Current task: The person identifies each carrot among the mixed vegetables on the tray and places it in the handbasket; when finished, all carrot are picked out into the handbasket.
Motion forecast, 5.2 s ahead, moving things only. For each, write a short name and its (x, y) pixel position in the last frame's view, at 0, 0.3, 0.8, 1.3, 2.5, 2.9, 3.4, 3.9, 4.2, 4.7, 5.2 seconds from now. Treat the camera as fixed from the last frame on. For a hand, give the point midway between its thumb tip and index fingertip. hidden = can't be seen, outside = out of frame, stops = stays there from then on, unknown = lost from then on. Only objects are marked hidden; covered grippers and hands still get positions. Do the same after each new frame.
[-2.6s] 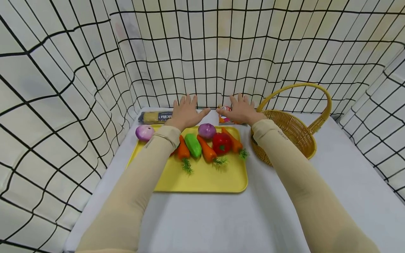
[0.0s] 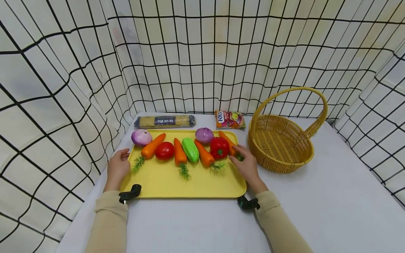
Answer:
orange carrot with green leaves: (229, 144) (231, 144) (233, 145) (232, 147) (250, 136) (264, 137) (281, 139) (275, 138) (271, 143) (266, 145) (273, 142)
right hand: (223, 151) (223, 150) (223, 151) (227, 151) (248, 141) (267, 140) (288, 140) (275, 140) (269, 142) (261, 146) (267, 142)

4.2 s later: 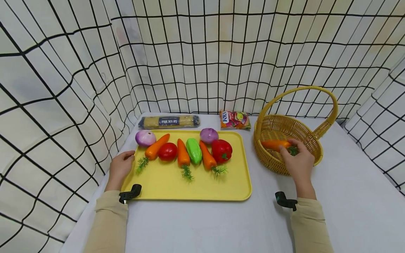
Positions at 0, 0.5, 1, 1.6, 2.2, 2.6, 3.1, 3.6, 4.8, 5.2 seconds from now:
orange carrot with green leaves: (208, 156) (208, 156) (208, 156) (208, 156) (208, 156) (208, 156) (206, 155) (205, 156) (212, 162) (221, 154)
right hand: (275, 143) (266, 147) (273, 143) (245, 148) (221, 157) (207, 160) (199, 161) (199, 166) (206, 166) (217, 153)

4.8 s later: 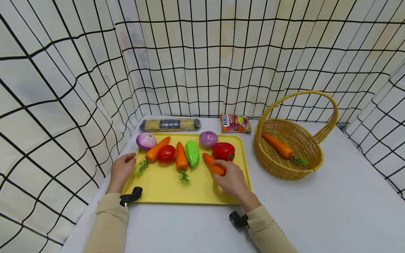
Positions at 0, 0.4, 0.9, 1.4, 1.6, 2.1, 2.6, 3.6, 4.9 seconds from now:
orange carrot with green leaves: (213, 164) (222, 157) (233, 145) (253, 139) (260, 139) (279, 144) (291, 145) (273, 148) (270, 148)
right hand: (206, 168) (218, 156) (231, 145) (250, 142) (260, 141) (282, 142) (293, 143) (271, 148) (241, 149)

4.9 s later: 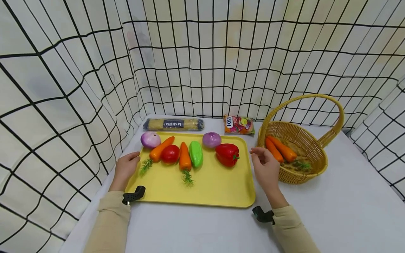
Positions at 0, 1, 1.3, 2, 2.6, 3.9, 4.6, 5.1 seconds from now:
orange carrot with green leaves: (185, 157) (185, 157) (185, 157) (184, 154) (185, 155) (191, 156) (214, 151) (240, 152)
right hand: (244, 151) (194, 162) (182, 159) (173, 156) (172, 162) (184, 162) (212, 158) (237, 154)

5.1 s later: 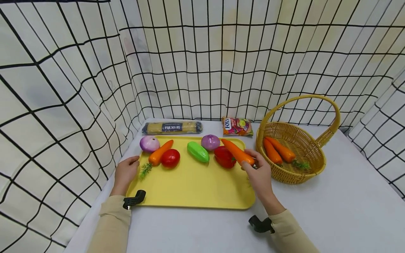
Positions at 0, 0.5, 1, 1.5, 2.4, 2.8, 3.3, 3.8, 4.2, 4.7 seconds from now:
orange carrot with green leaves: (239, 153) (255, 147) (275, 148) (287, 152) (297, 146) (297, 145) (296, 145) (294, 148) stops
right hand: (235, 155) (254, 149) (277, 149) (293, 149) (293, 147) (293, 147) (292, 143) (292, 145) (293, 145) (271, 147)

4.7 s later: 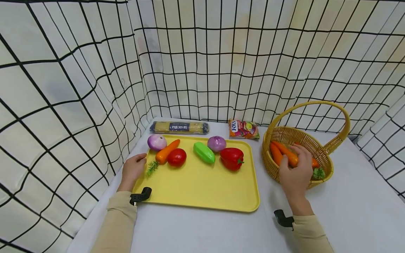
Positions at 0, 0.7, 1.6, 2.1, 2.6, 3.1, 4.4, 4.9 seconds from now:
red tomato: (177, 157) (177, 157) (177, 157) (177, 157) (185, 152) (190, 147) stops
right hand: (278, 151) (201, 157) (158, 157) (151, 156) (155, 155) (155, 154) (155, 157) (161, 159)

